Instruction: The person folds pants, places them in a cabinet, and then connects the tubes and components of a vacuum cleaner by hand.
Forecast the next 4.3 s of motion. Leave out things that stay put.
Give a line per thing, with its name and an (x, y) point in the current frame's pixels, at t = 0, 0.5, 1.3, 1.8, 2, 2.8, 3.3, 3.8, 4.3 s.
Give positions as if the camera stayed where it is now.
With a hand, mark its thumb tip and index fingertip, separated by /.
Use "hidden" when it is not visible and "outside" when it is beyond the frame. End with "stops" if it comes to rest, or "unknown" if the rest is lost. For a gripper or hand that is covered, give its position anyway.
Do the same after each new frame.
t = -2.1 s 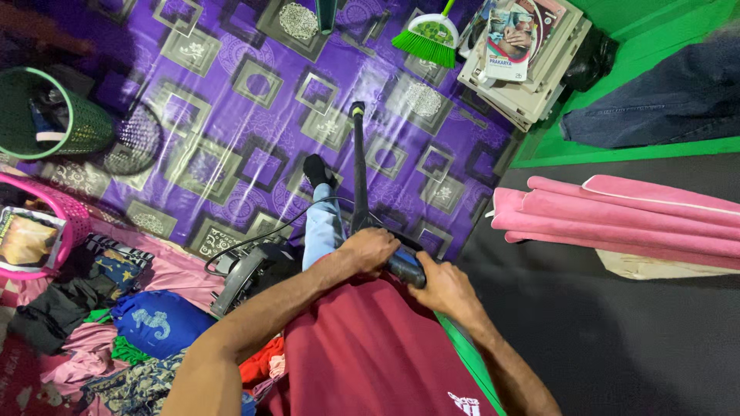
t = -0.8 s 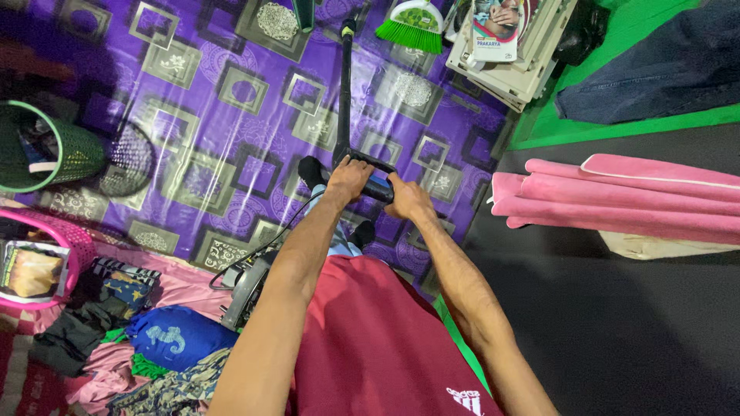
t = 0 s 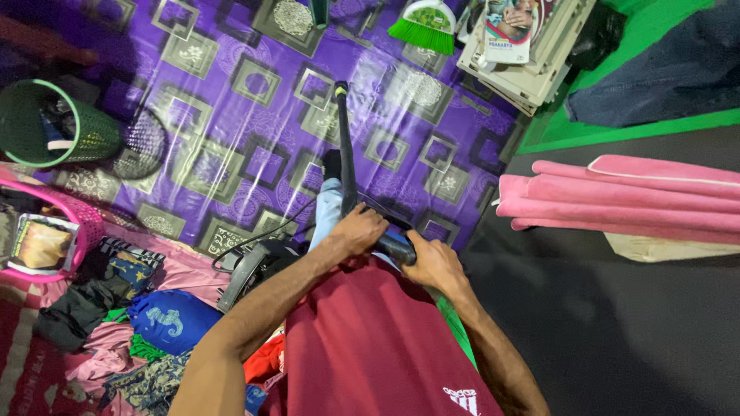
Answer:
black stick vacuum cleaner: (349, 192) (354, 161) (357, 102) (355, 98) (360, 116) (393, 198) (384, 209) (387, 203) (356, 166)
left hand: (374, 235)/(381, 226) (379, 207)/(382, 201) (378, 158)/(389, 140) (373, 152)/(388, 132) (379, 166)/(393, 145) (423, 242)/(432, 221) (421, 248)/(426, 228) (433, 239)/(433, 229) (398, 205)/(400, 182)
right hand: (403, 264)/(409, 239) (403, 232)/(411, 206) (406, 169)/(413, 140) (405, 167)/(410, 135) (412, 183)/(415, 149) (458, 268)/(456, 225) (462, 270)/(454, 235) (468, 258)/(462, 232) (433, 211)/(422, 181)

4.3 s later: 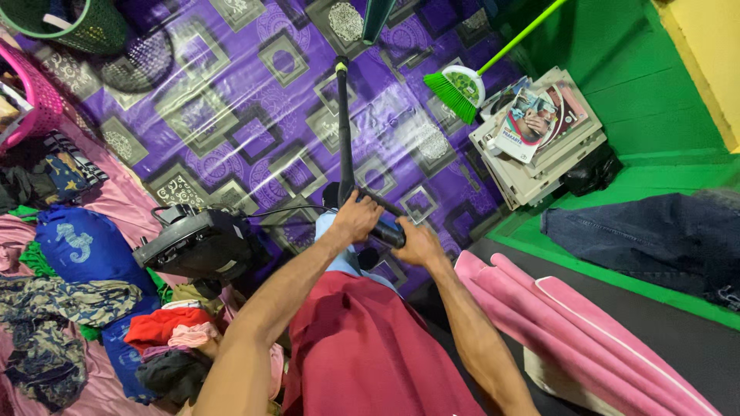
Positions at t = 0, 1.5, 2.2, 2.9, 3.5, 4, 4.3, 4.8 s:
black stick vacuum cleaner: (347, 176) (346, 209) (325, 136) (310, 98) (321, 156) (319, 143) (310, 127) (302, 121)
left hand: (366, 229)/(378, 210) (370, 262)/(381, 244) (346, 191)/(358, 173) (328, 151)/(342, 130) (351, 219)/(361, 195) (350, 201)/(360, 183) (339, 181)/(350, 161) (328, 171)/(338, 151)
right hand: (394, 251)/(398, 220) (402, 287)/(404, 255) (376, 210)/(380, 181) (361, 166)/(364, 137) (384, 228)/(387, 198) (381, 214)/(380, 190) (372, 191)/(372, 172) (365, 182)/(359, 158)

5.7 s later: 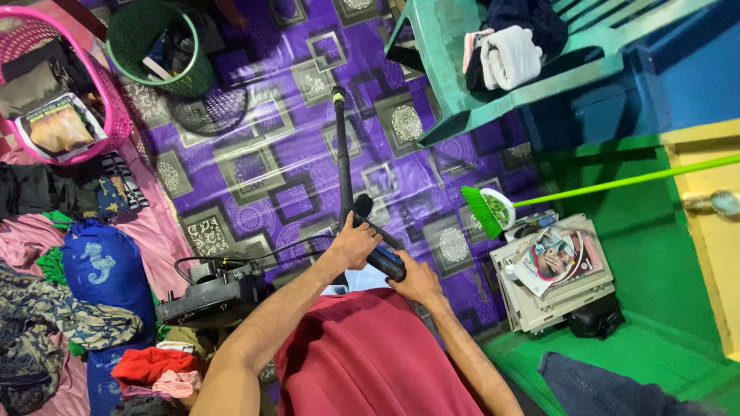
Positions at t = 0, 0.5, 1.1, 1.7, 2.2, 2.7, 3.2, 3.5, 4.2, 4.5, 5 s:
black stick vacuum cleaner: (346, 199) (344, 158) (342, 177) (355, 182) (356, 135) (349, 57) (345, 16) (341, 29) (344, 52) (345, 38) (353, 21)
left hand: (359, 254)/(373, 240) (361, 220)/(375, 194) (357, 226)/(369, 208) (369, 232)/(384, 212) (366, 186)/(380, 170) (360, 111)/(373, 98) (349, 77)/(367, 60) (346, 90)/(360, 81) (350, 109)/(363, 100) (351, 90)/(363, 84) (351, 75)/(369, 62)
right hand: (388, 282)/(396, 251) (390, 235)/(395, 203) (384, 254)/(391, 219) (390, 250)/(403, 226) (384, 201)/(396, 183) (374, 120)/(390, 107) (367, 77)/(384, 68) (362, 97)/(382, 86) (362, 111)/(382, 104) (362, 96)/(381, 90) (368, 78)/(388, 74)

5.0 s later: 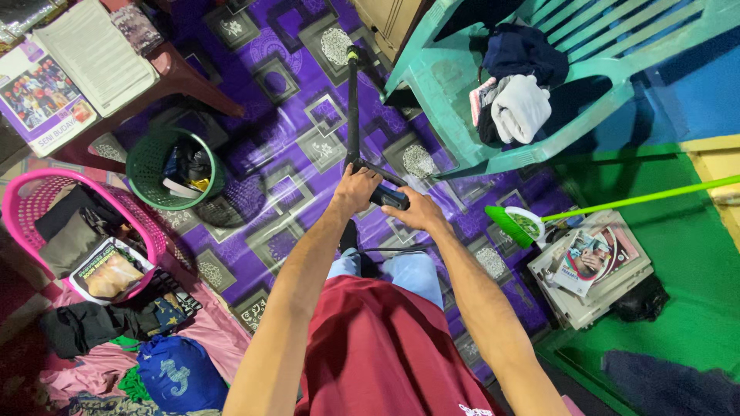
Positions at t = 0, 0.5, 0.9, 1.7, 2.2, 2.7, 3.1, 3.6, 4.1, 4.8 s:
black stick vacuum cleaner: (353, 150) (353, 193) (352, 240) (362, 339) (361, 358) (365, 307) (360, 279) (369, 310) (376, 361) (378, 292)
left hand: (364, 199)/(377, 180) (364, 245)/(377, 224) (361, 290)/(376, 268) (369, 388)/(388, 366) outside/(388, 399) (369, 359)/(386, 341) (362, 332)/(377, 307) (372, 361)/(391, 340) outside/(391, 405) (376, 342)/(393, 326)
right hand: (384, 212)/(401, 190) (387, 264)/(398, 238) (386, 310)/(399, 283) outside/(409, 392) outside (392, 399)/(409, 366) (384, 362)/(400, 332) (397, 403)/(414, 364) outside (398, 380)/(419, 347)

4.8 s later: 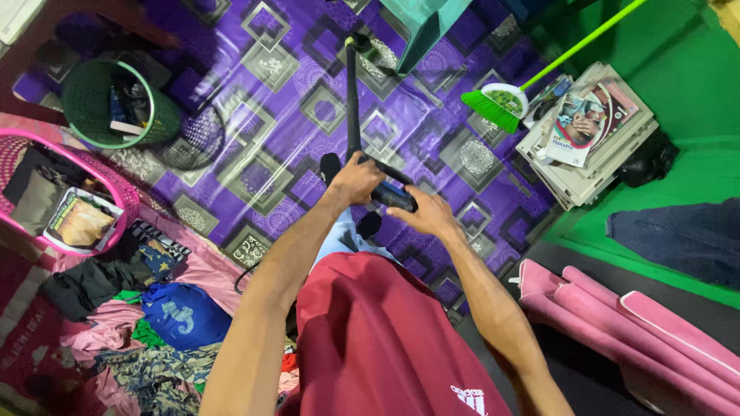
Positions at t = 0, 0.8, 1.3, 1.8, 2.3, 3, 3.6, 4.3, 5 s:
black stick vacuum cleaner: (354, 143) (351, 151) (364, 200) (368, 181) (362, 149) (364, 178) (360, 195) (340, 144) (324, 110)
left hand: (368, 200)/(381, 180) (365, 208)/(381, 187) (380, 268)/(392, 247) (382, 242)/(390, 227) (373, 209)/(386, 192) (374, 228)/(392, 211) (382, 255)/(394, 238) (361, 202)/(374, 183) (345, 169)/(356, 149)
right hand: (389, 213)/(407, 187) (391, 224)/(406, 197) (409, 287)/(426, 259) (405, 260)/(423, 237) (393, 223)/(408, 206) (403, 253)/(419, 223) (408, 277)/(424, 246) (385, 216)/(399, 192) (367, 181)/(381, 154)

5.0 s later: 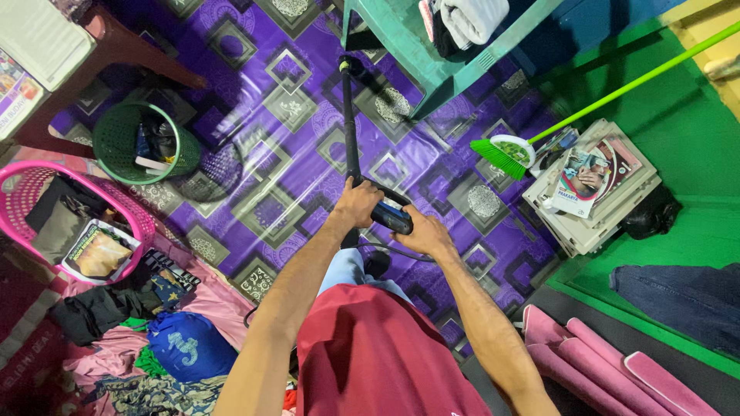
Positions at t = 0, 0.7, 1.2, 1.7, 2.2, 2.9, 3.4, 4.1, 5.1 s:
black stick vacuum cleaner: (353, 164) (365, 243) (372, 311) (350, 354) (315, 374) (295, 347) (298, 328) (291, 326) (307, 331)
left hand: (367, 219)/(379, 200) (383, 277)/(391, 256) (391, 336)/(399, 314) (378, 377)/(383, 353) (349, 399)/(354, 379) (331, 380)/(333, 374) (327, 361)/(326, 357) (320, 359)/(321, 350) (359, 383)/(352, 366)
right hand: (392, 236)/(405, 209) (417, 300)/(417, 269) (428, 360)/(423, 329) (409, 399)/(403, 362) outside/(373, 390) outside/(343, 376) (349, 374)/(345, 344) (364, 355)/(369, 340) (422, 346)/(423, 334)

